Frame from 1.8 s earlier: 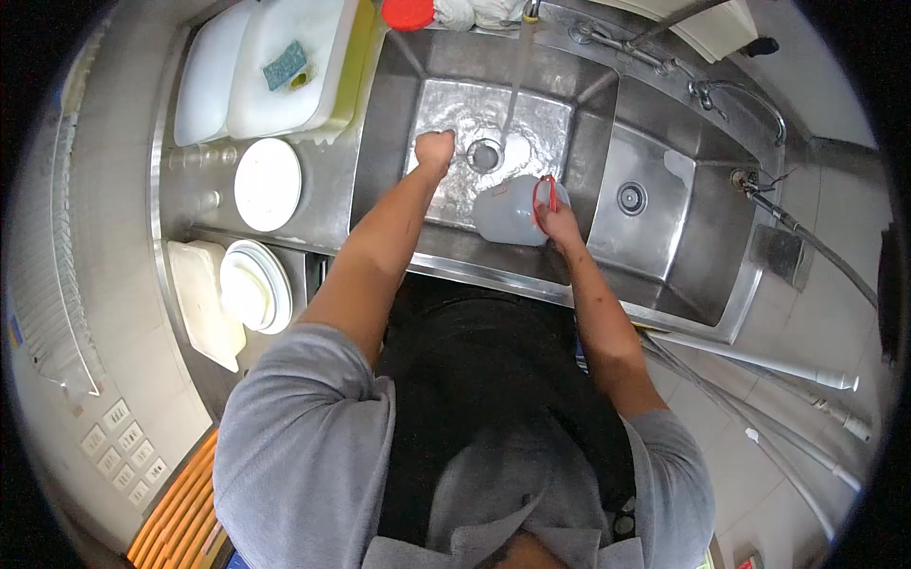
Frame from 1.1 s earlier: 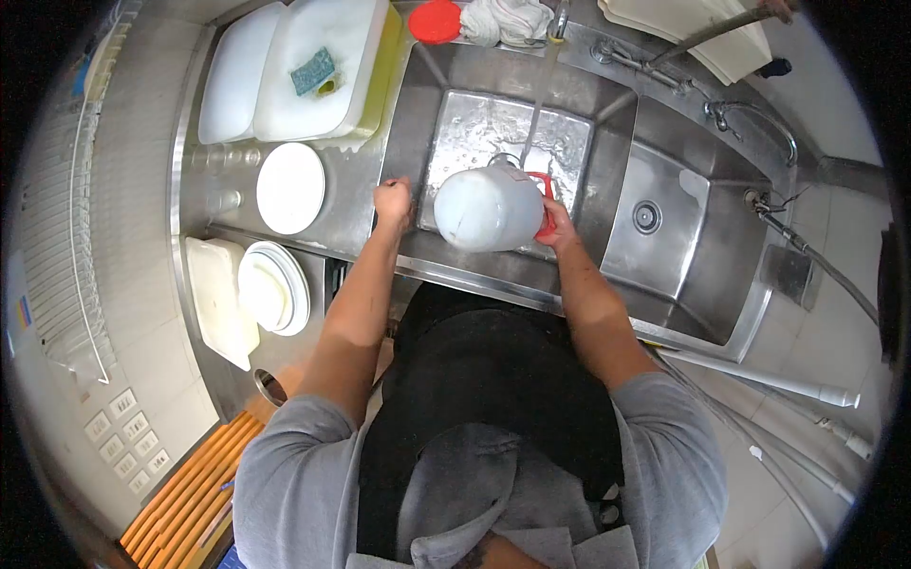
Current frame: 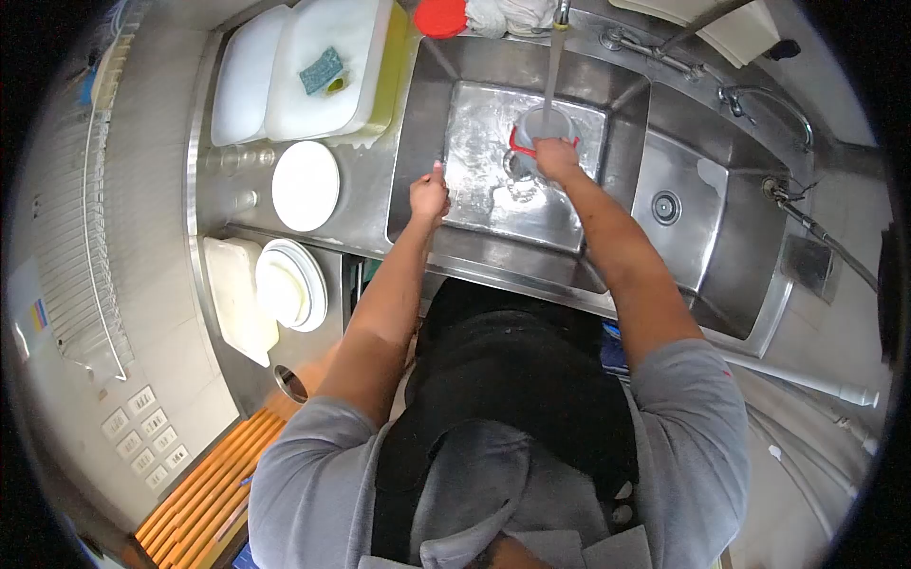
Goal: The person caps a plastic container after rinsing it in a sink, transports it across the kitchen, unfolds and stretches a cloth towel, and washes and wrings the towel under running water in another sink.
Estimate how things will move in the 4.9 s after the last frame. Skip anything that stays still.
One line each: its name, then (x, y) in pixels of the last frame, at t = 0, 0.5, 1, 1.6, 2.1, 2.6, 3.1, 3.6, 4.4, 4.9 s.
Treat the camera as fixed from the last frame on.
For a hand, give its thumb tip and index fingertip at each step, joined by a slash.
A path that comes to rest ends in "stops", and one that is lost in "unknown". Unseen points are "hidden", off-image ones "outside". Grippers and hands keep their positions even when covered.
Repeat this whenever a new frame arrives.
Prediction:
translucent plastic container with red handle: (544, 135) (539, 133) (547, 128) (545, 229) (553, 234) (551, 234) (546, 207) (580, 160) (506, 212) (518, 206)
small blue scouring pad: hidden hidden hidden (526, 129) (554, 125) hidden hidden hidden (416, 179) hidden
left hand: (441, 164)/(442, 184) (437, 170)/(440, 181) (437, 169)/(439, 184) (533, 109)/(532, 118) (550, 107)/(559, 111) (544, 139)/(536, 144) (447, 162)/(443, 164) (440, 182)/(436, 184) (430, 182)/(429, 181) (459, 173)/(447, 183)
right hand: (542, 153)/(539, 151) (537, 159)/(533, 154) (547, 152)/(543, 145) (592, 226)/(582, 230) (594, 236)/(585, 237) (584, 228)/(580, 238) (597, 226)/(578, 216) (598, 208)/(587, 175) (535, 202)/(542, 212) (501, 217)/(518, 212)

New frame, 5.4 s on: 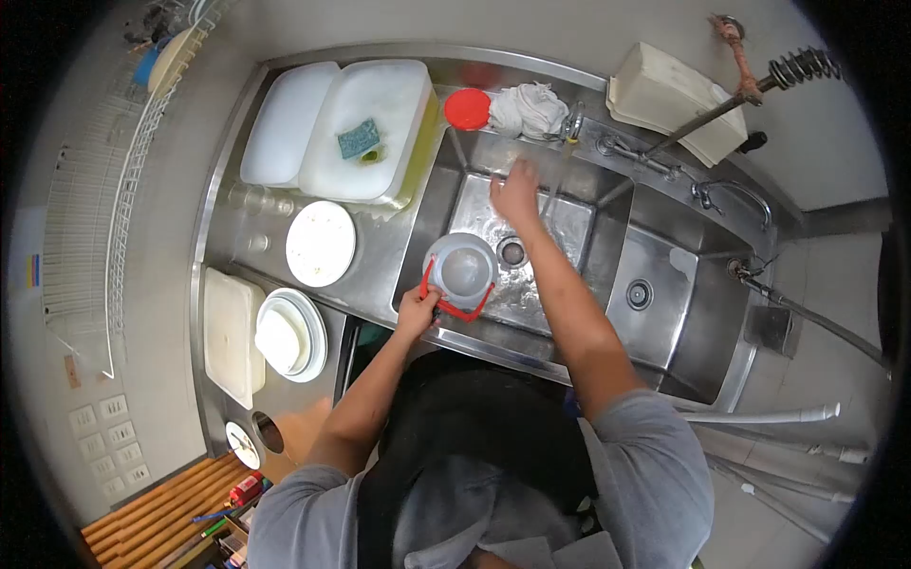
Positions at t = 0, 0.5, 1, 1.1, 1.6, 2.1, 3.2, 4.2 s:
translucent plastic container with red handle: (461, 272) (430, 280) (394, 289) (380, 289) (351, 284) (346, 292) (343, 369) outside
round red lid: (467, 108) (467, 108) (460, 104) (460, 105) (492, 209) (368, 266) (338, 389) outside
small blue scouring pad: hidden hidden (372, 346) (363, 347) (343, 337) (338, 333) (339, 447) outside
long off-white towel: (531, 110) (531, 110) (531, 110) (531, 110) (531, 110) (531, 110) (513, 111) (288, 561)
left hand: (437, 291)/(442, 297) (409, 305)/(416, 312) (362, 319)/(375, 325) (353, 320)/(364, 323) (326, 309)/(340, 313) (328, 309)/(339, 313) (321, 424)/(330, 416) outside
right hand: (492, 178)/(521, 159) (559, 127)/(568, 143) (444, 114)/(465, 94) (445, 124)/(468, 90) (480, 230)/(494, 202) (355, 307)/(351, 229) (509, 114)/(537, 102) (286, 563)/(283, 551)

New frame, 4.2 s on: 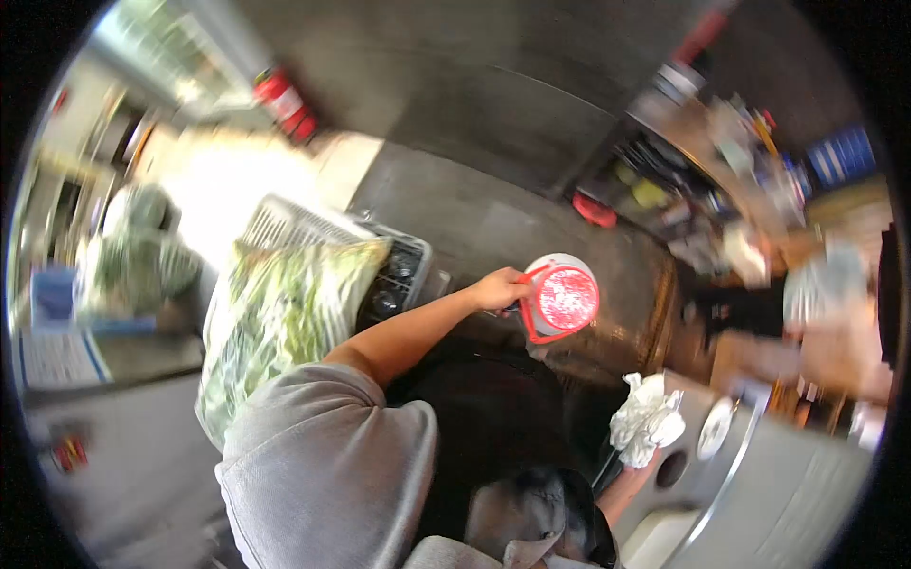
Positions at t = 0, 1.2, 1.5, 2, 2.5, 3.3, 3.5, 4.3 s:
translucent plastic container with red handle: (557, 294) (451, 406) (423, 265) (373, 55) outside outside outside outside
round red lid: (567, 297) (460, 409) (426, 261) (373, 47) outside outside outside outside
small blue scouring pad: (510, 309) (447, 437) (414, 324) (368, 104) outside outside outside outside
long off-white towel: (646, 418) (613, 340) (593, 247) (476, 20) outside outside outside outside
left hand: (535, 305)/(535, 312) (436, 424)/(445, 421) (402, 300)/(413, 301) (356, 85)/(367, 87) outside outside outside outside
right hand: (639, 442)/(644, 428) (615, 356)/(612, 336) (593, 265)/(592, 244) (475, 16)/(469, 14) outside outside outside outside

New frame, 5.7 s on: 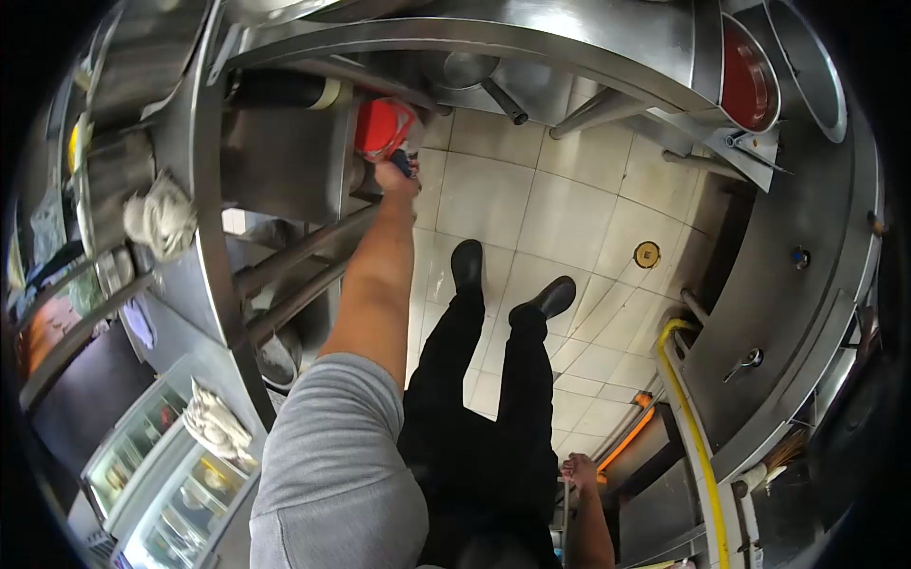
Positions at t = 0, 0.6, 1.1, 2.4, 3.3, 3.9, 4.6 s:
metal ladle with wooden handle: hidden hidden hidden hidden (858, 361) (859, 326) (859, 326)
bamboo wok brush: hidden (774, 453) (774, 453) (774, 453) (768, 440) (764, 432) (833, 404)
left hand: (382, 148)/(401, 149) (445, 282)/(443, 282) (679, 345)/(679, 341) unknown
right hand: (577, 452)/(569, 453) (582, 440)/(578, 441) (813, 399)/(803, 388) unknown

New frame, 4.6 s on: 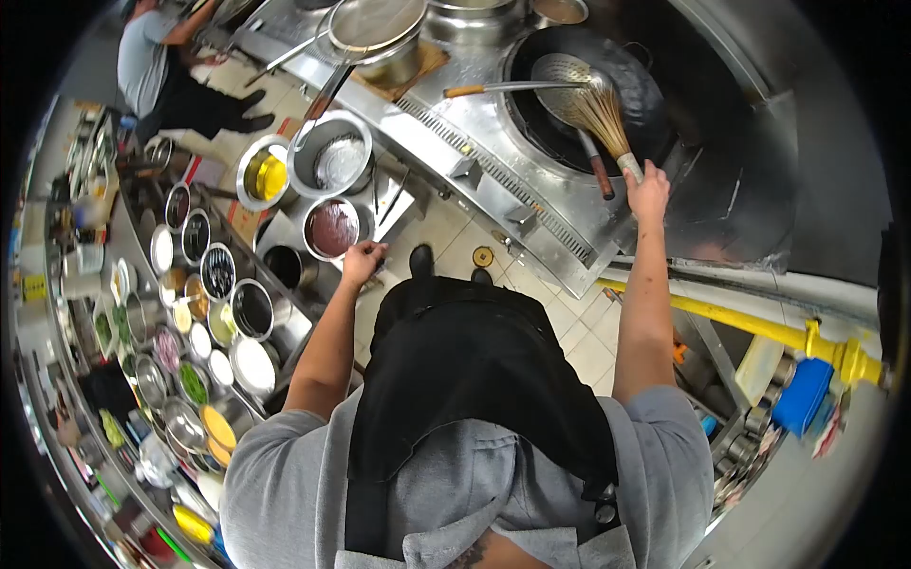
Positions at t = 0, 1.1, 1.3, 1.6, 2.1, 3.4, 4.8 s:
small blue scouring pad: hidden (407, 435) (404, 433) (398, 429) (386, 422) hidden hidden
bent metal plate: hidden (519, 194) (555, 127) (598, 62) hidden hidden hidden
left hand: (384, 247)/(378, 253) (398, 427)/(400, 425) (415, 447)/(413, 442) (397, 428)/(399, 428) (392, 421)/(381, 418) (338, 507)/(342, 492) (364, 546)/(364, 549)
right hand: (632, 170)/(648, 162) (526, 178)/(554, 157) (600, 121)/(618, 141) (608, 74)/(632, 91) (604, 104)/(632, 127) (344, 497)/(340, 501) (349, 420)/(342, 397)

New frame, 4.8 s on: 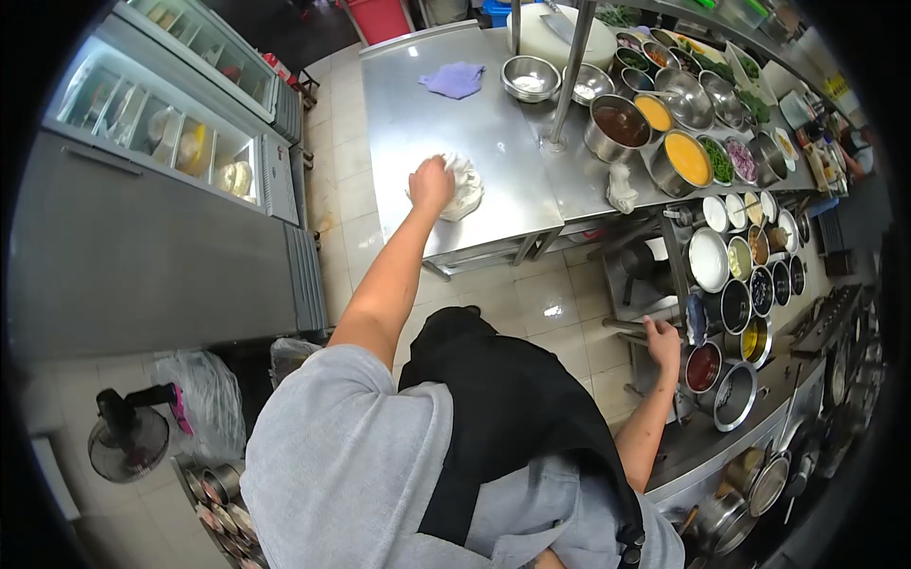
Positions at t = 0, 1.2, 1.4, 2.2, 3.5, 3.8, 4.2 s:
long off-white towel: (458, 188) (361, 136) (338, 115) (461, 60) (645, 218) (649, 236) (497, 105)
cream towel: hidden (427, 198) (427, 186) (418, 196) (418, 196) (414, 180) (251, 119)
left hand: (450, 169)/(441, 162) (346, 104)/(352, 96) (319, 60)/(330, 54) (357, 11)/outside (462, 180)/(461, 153) (431, 170)/(432, 166) (288, 53)/(312, 43)
right hand: (648, 319)/(659, 322) (455, 191)/(456, 186) (464, 179)/(471, 159) (565, 102)/(600, 115) (764, 113)/(731, 79) (774, 129)/(747, 99) (521, 23)/(523, 20)

